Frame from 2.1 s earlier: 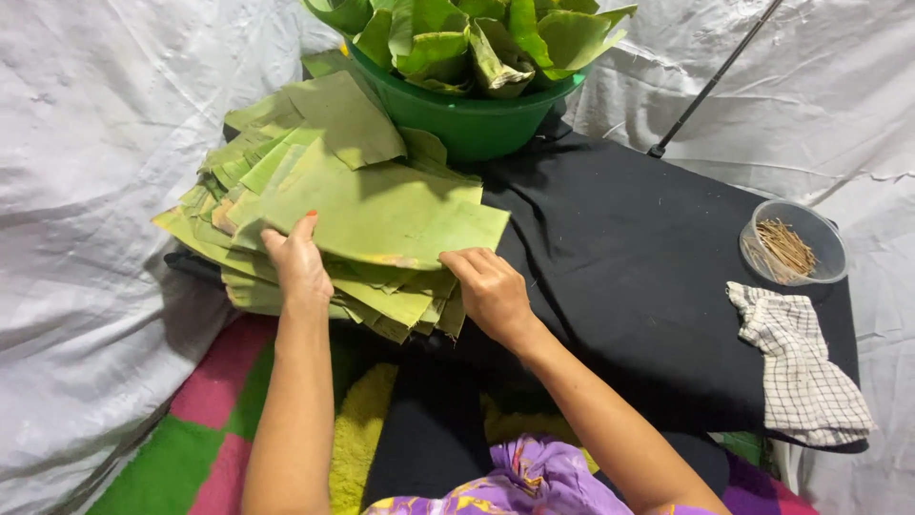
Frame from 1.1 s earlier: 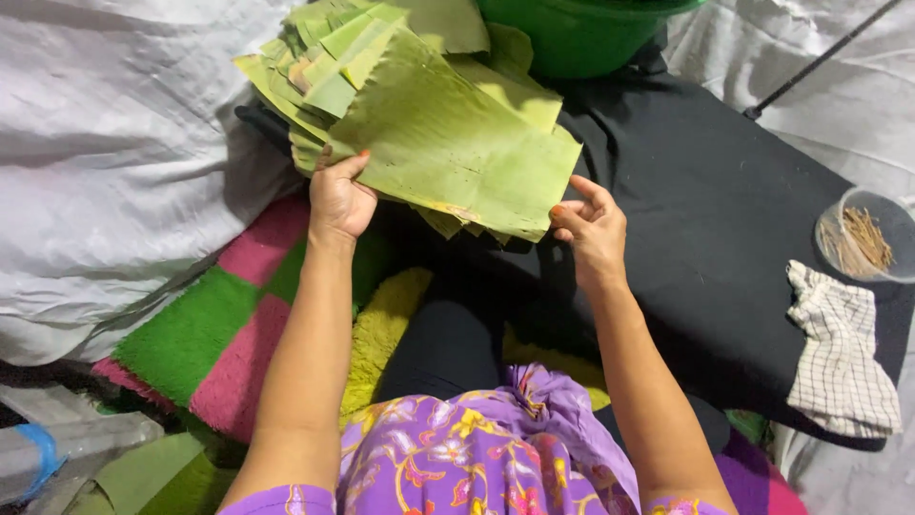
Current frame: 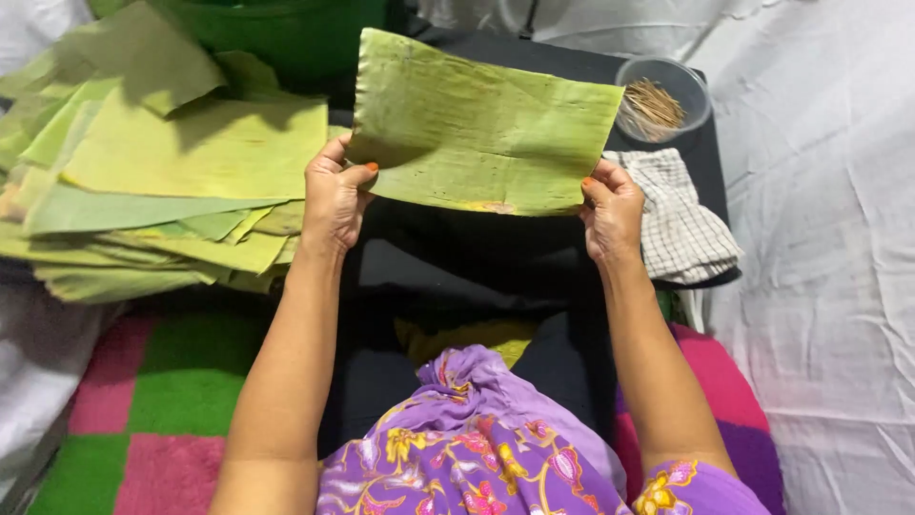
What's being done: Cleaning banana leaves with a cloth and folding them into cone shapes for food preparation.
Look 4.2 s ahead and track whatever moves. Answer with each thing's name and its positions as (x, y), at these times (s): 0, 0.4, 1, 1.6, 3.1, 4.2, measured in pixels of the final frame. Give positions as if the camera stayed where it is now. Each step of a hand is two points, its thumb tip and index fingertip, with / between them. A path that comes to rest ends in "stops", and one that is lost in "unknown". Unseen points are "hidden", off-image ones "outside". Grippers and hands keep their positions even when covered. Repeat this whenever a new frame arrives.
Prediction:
rectangular green banana leaf: (483, 129) (526, 142) (516, 165) (494, 165) (501, 164) (523, 145)
white checkered cloth: (675, 217) (675, 217) (697, 221) (529, 139) (591, 176) (479, 160)
left hand: (373, 168)/(364, 139) (423, 166)/(429, 143) (431, 179)/(426, 177) (440, 173)/(440, 148) (442, 187)/(433, 152) (442, 191)/(435, 162)
right hand: (582, 181)/(586, 162) (624, 183)/(627, 165) (630, 182)/(633, 159) (534, 139)/(527, 102) (566, 157)/(557, 141) (455, 171)/(441, 139)

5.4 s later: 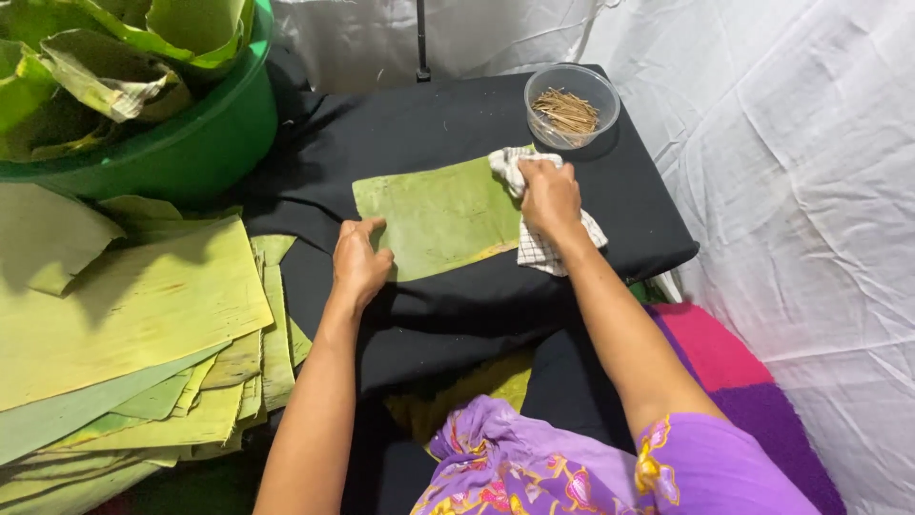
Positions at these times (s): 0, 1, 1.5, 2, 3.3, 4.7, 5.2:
rectangular green banana leaf: (450, 215) (483, 220) (530, 81) (439, 237) (420, 250) (408, 198) (429, 250)
white checkered cloth: (543, 212) (613, 169) (647, 156) (545, 200) (439, 203) (519, 257) (472, 221)
left hand: (385, 255)/(381, 224) (393, 228)/(368, 195) (478, 80)/(507, 51) (389, 296)/(385, 304) (395, 315)/(404, 293) (364, 261)/(234, 150) (381, 249)/(366, 223)
right hand: (528, 190)/(518, 165) (610, 152)/(611, 125) (672, 145)/(670, 120) (545, 187)/(525, 160) (417, 221)/(400, 204) (521, 196)/(490, 173) (461, 206)/(449, 173)

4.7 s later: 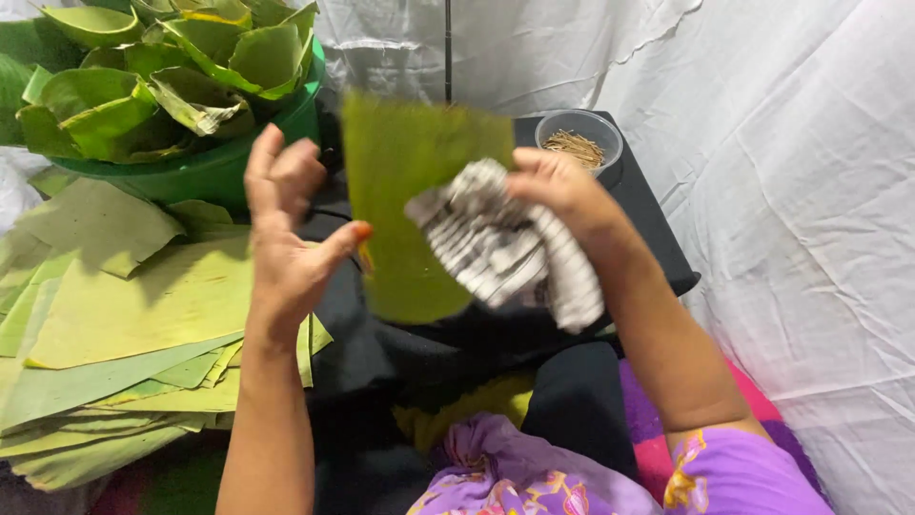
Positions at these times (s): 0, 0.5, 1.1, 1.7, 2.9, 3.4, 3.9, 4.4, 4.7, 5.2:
rectangular green banana leaf: (412, 186) (436, 257) (438, 263) (435, 279) (444, 260) (432, 270) (441, 258) (429, 275) (433, 285) (438, 261)
white checkered cloth: (503, 246) (473, 226) (465, 189) (429, 235) (469, 228) (443, 235) (468, 211) (443, 246) (454, 258) (471, 238)
left hand: (371, 234)/(279, 133) (392, 252)/(381, 228) (396, 267)/(388, 242) (395, 265)/(387, 241) (397, 264)/(384, 230) (393, 267)/(369, 225) (393, 268)/(385, 239) (389, 268)/(385, 242) (391, 266)/(386, 240) (391, 259)/(386, 240)
right hand: (507, 192)/(483, 173) (464, 212)/(455, 183) (458, 187)/(438, 171) (428, 238)/(403, 228) (457, 228)/(444, 215) (427, 232)/(417, 217) (452, 207)/(443, 194) (432, 248)/(417, 233) (453, 255)/(434, 257) (462, 230)/(444, 233)

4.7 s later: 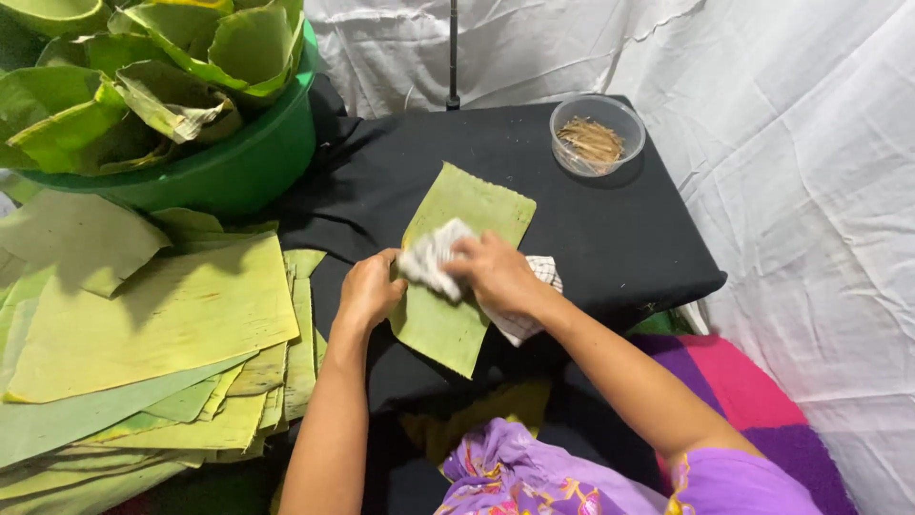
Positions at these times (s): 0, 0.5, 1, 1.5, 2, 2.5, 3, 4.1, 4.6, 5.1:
rectangular green banana leaf: (450, 303) (454, 278) (457, 280) (454, 269) (455, 175) (361, 169) (447, 239) (455, 240) (477, 235) (510, 185)
white checkered cloth: (472, 275) (488, 250) (468, 211) (563, 247) (507, 278) (626, 263) (562, 236) (530, 210) (655, 235) (675, 248)
left hand: (405, 286)/(398, 257) (405, 278)/(398, 257) (404, 280)/(398, 257) (405, 278)/(400, 268) (416, 245)/(405, 228) (394, 221)/(411, 192) (486, 291)/(498, 275) (478, 297)/(500, 277) (471, 288)/(503, 277) (432, 243)/(433, 215)
right hand: (470, 271)/(450, 274) (478, 243)/(459, 246) (457, 205)/(445, 206) (541, 240)/(529, 245) (505, 282)/(474, 276) (620, 254)/(590, 240) (556, 238)/(526, 220) (516, 200)/(501, 200) (629, 227)/(616, 221) (628, 185)/(597, 180)

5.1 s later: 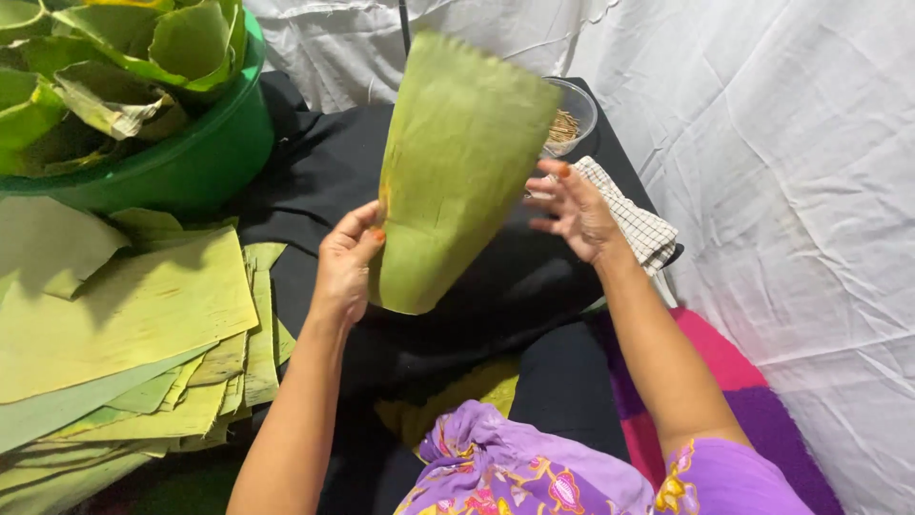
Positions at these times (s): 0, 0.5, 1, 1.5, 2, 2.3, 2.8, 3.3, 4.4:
rectangular green banana leaf: (455, 172) (447, 219) (439, 263) (432, 250) (431, 264) (433, 257) (434, 259) (434, 261) (444, 244)
left hand: (382, 231)/(381, 204) (389, 236)/(387, 212) (394, 243)/(392, 230) (383, 235)/(387, 218) (383, 237)/(391, 220) (378, 239)/(397, 221) (382, 240)/(400, 217) (390, 234)/(392, 221) (399, 235)/(402, 214)
right hand: (567, 166)/(543, 164) (553, 163)/(499, 178) (477, 268)/(477, 252) (492, 193)/(495, 182) (505, 194)/(507, 184) (529, 169)/(520, 176) (474, 216)/(479, 211) (474, 226)/(479, 220) (476, 220)/(479, 204)

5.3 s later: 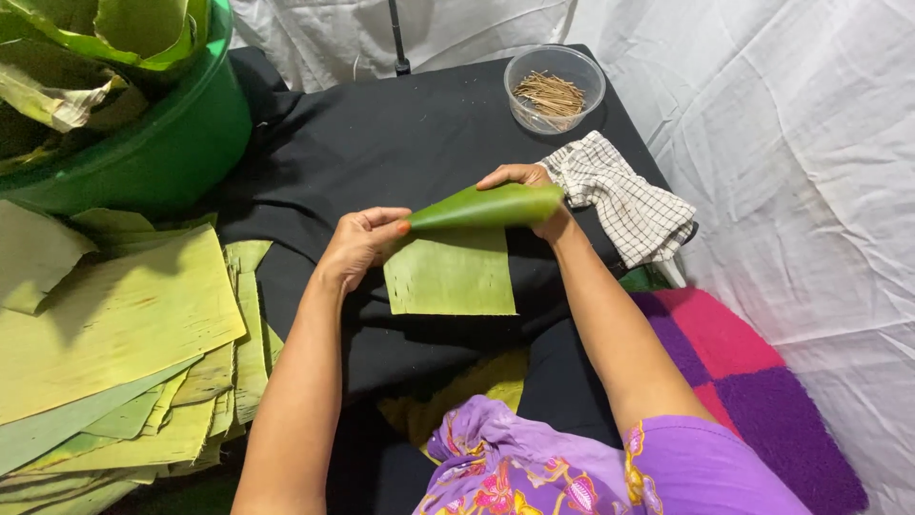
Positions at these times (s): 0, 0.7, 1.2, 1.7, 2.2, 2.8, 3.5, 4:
rectangular green banana leaf: (460, 236) (452, 226) (458, 229) (442, 215) (449, 221) (441, 205) (455, 200) (461, 203)
left hand: (407, 227)/(406, 216) (393, 216)/(392, 200) (393, 216)/(396, 209) (379, 210)/(378, 192) (390, 215)/(390, 204) (383, 211)/(376, 188) (396, 222)/(391, 199) (408, 233)/(407, 221)
right hand: (490, 196)/(481, 183) (498, 181)/(487, 168) (481, 199)/(477, 188) (494, 187)/(482, 174) (482, 202)/(477, 188) (489, 188)/(485, 162) (494, 182)/(497, 164) (499, 188)/(497, 175)

